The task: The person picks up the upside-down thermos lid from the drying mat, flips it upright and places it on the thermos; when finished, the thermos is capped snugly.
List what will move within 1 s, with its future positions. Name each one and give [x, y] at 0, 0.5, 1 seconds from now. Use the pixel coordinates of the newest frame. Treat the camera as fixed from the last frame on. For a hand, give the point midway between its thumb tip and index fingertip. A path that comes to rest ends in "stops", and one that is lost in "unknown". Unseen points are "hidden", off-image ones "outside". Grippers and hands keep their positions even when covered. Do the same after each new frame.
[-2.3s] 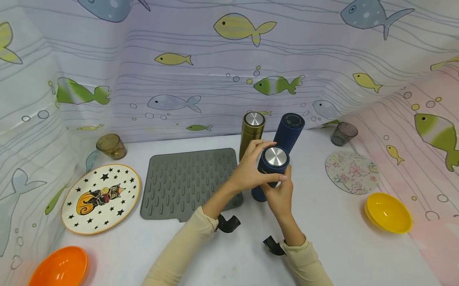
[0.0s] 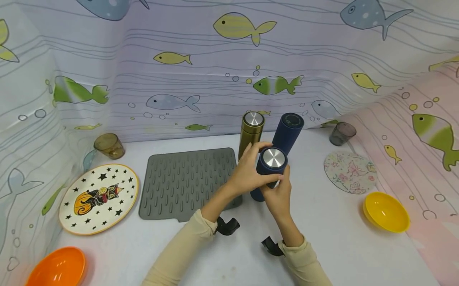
left hand: [272, 160] [273, 163] [276, 170]

